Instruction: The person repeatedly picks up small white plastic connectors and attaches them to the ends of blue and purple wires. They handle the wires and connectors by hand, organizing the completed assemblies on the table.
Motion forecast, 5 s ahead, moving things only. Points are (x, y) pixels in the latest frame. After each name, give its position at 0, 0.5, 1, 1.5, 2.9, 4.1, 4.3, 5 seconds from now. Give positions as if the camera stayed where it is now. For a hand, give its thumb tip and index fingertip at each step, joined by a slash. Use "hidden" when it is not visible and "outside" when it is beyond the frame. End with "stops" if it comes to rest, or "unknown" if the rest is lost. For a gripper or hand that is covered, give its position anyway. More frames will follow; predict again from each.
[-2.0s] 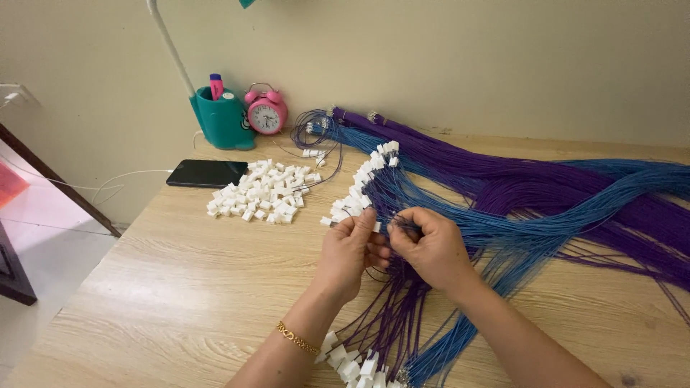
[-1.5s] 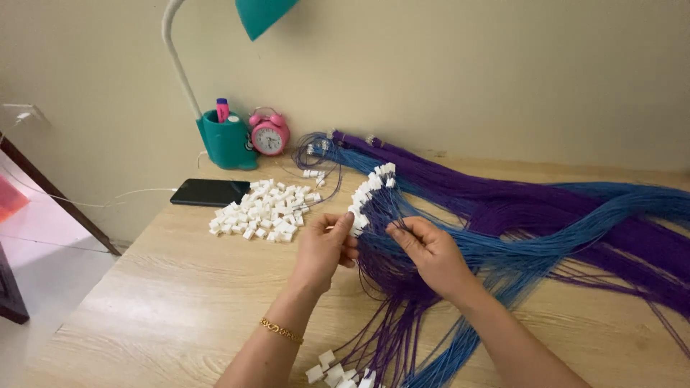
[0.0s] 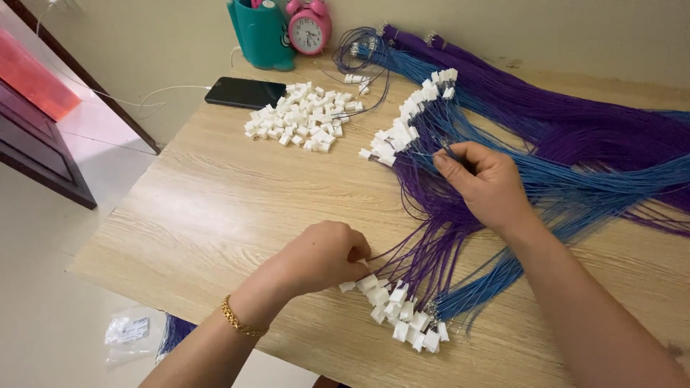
white connector on purple wire: (363, 264) (366, 262) (389, 154) (415, 151) (425, 156) (418, 150) (400, 139) hidden
small bunch of blue wires: (453, 155) (452, 159) (460, 149) (466, 153) (466, 156) (466, 144) (462, 144) (459, 155)
left hand: (363, 270)/(362, 260) (360, 265)/(364, 261) (381, 144)/(389, 138) (410, 131)/(420, 141) (423, 140)/(426, 149) (415, 147)/(418, 140) (398, 138)/(399, 124) (412, 151)/(415, 146)
right hand: (439, 156)/(437, 159) (437, 162)/(433, 164) (447, 151)/(441, 157) (450, 148)/(447, 155) (454, 154)/(450, 162) (456, 144)/(445, 155) (456, 141)/(445, 149) (443, 154)/(440, 159)

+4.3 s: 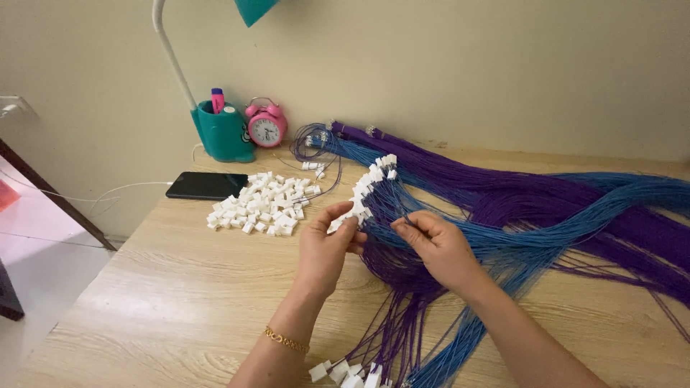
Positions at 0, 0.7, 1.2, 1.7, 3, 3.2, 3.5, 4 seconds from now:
white connector on purple wire: hidden hidden (316, 361) (324, 245) (365, 229) (367, 230) (368, 232) (372, 234)
small bunch of blue wires: (406, 221) (406, 230) (404, 235) (404, 231) (412, 228) (411, 228) (411, 231) (411, 236)
left hand: (353, 219)/(352, 206) (365, 231)/(367, 226) (325, 382)/(326, 354) (331, 257)/(331, 236) (363, 235)/(366, 218) (365, 235)/(368, 218) (366, 238)/(369, 221) (368, 236)/(373, 224)
right hand: (400, 220)/(394, 226) (392, 231)/(391, 235) (389, 238)/(390, 240) (393, 232)/(392, 231) (399, 230)/(400, 232) (400, 230)/(400, 235) (396, 232)/(400, 235) (396, 234)/(400, 238)

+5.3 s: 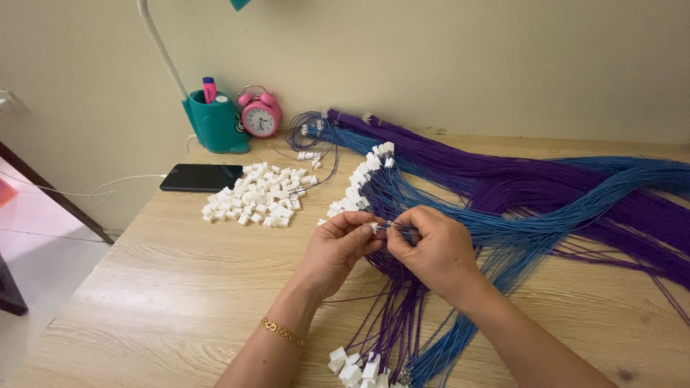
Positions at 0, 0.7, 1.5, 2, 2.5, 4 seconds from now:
small bunch of blue wires: (403, 228) (402, 230) (387, 224) stops
right hand: (394, 231)/(397, 235) (390, 232)/(393, 234) (387, 225)/(381, 227) (391, 225)/(386, 224) (388, 226)/(385, 234) (389, 228)/(389, 232)

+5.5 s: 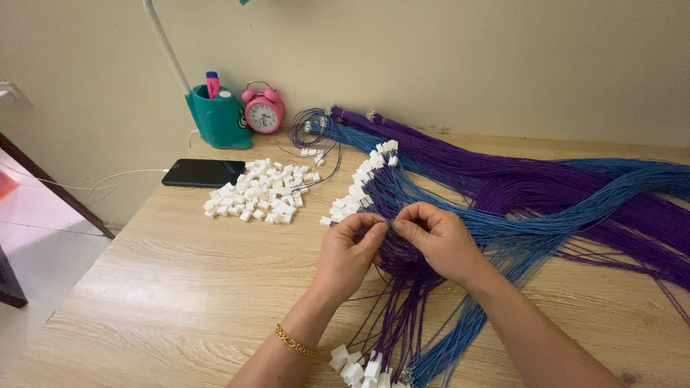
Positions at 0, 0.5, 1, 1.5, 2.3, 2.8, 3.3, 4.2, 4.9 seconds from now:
white connector on purple wire: hidden hidden hidden hidden (310, 299) (346, 226) (374, 212) stops
small bunch of blue wires: (392, 223) (395, 223) (412, 205) (396, 221) (406, 226) (413, 214) (420, 219) stops
left hand: (384, 226)/(385, 224) (382, 228)/(383, 228) (380, 225)/(382, 224) (379, 224)/(381, 220) (318, 312)/(323, 279) (337, 228)/(347, 219) (370, 213)/(377, 203) stops
right hand: (399, 223)/(398, 228) (397, 224)/(394, 230) (408, 204)/(407, 209) (398, 217)/(393, 221) (395, 231)/(394, 230) (404, 213)/(401, 215) (406, 215)/(405, 219) (405, 219)/(408, 229) (402, 225)/(407, 230)

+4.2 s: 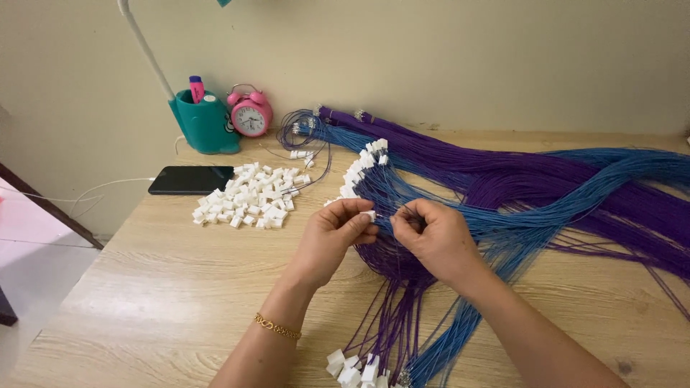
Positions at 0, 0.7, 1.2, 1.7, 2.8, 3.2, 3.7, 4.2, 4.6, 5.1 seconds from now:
white connector on purple wire: (335, 358) (335, 358) (335, 358) (335, 358) (335, 358) (334, 357) (304, 305) (356, 207) (364, 214) (369, 216)
left hand: (366, 216)/(369, 206) (365, 217)/(368, 206) (369, 220)/(372, 210) (369, 218)/(371, 207) (362, 254)/(357, 225) (335, 385)/(340, 343) (301, 313)/(316, 286) (353, 208)/(354, 196) (359, 210)/(365, 204) (365, 213)/(368, 206)
right hand: (396, 219)/(399, 229) (393, 225)/(398, 230) (392, 222)/(396, 227) (399, 213)/(393, 219) (394, 216)/(392, 217) (391, 218)/(390, 224) (387, 220)/(387, 229) (396, 215)/(395, 215) (391, 221)/(392, 223) (395, 221)/(394, 226)

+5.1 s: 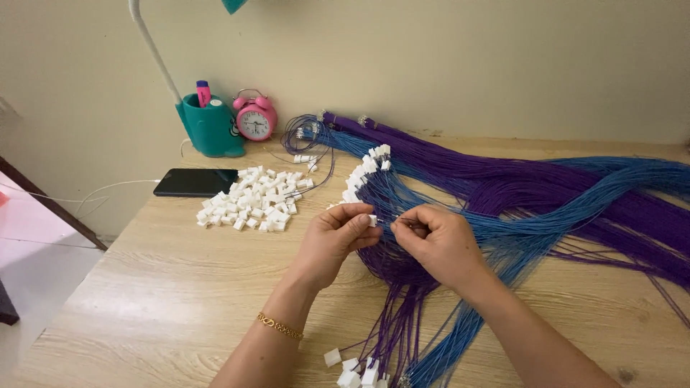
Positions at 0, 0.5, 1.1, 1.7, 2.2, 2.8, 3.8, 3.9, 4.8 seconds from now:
white connector on purple wire: (372, 220) (379, 226) (336, 234) hidden hidden hidden hidden hidden hidden
white connector on purple wire: (332, 357) (332, 357) (332, 357) (331, 326) (335, 265) (367, 225) (368, 227) (368, 226) (375, 230)
small bunch of blue wires: (411, 224) (410, 226) (407, 203) (405, 221) (406, 225) (408, 227) (409, 226) (409, 226) (407, 232)
left hand: (368, 217)/(371, 210) (377, 223)/(378, 215) (335, 249)/(331, 227) (325, 332)/(330, 322) (333, 273)/(340, 262) (362, 224)/(370, 215) (363, 225)/(370, 218) (363, 224)/(370, 218) (370, 227)/(375, 221)
right hand: (398, 225)/(397, 230) (394, 229)/(395, 235) (407, 206)/(398, 205) (395, 219)/(392, 222) (391, 224)/(390, 223) (395, 225)/(395, 228) (396, 227)/(396, 227) (396, 227)/(396, 228) (392, 228)/(394, 233)

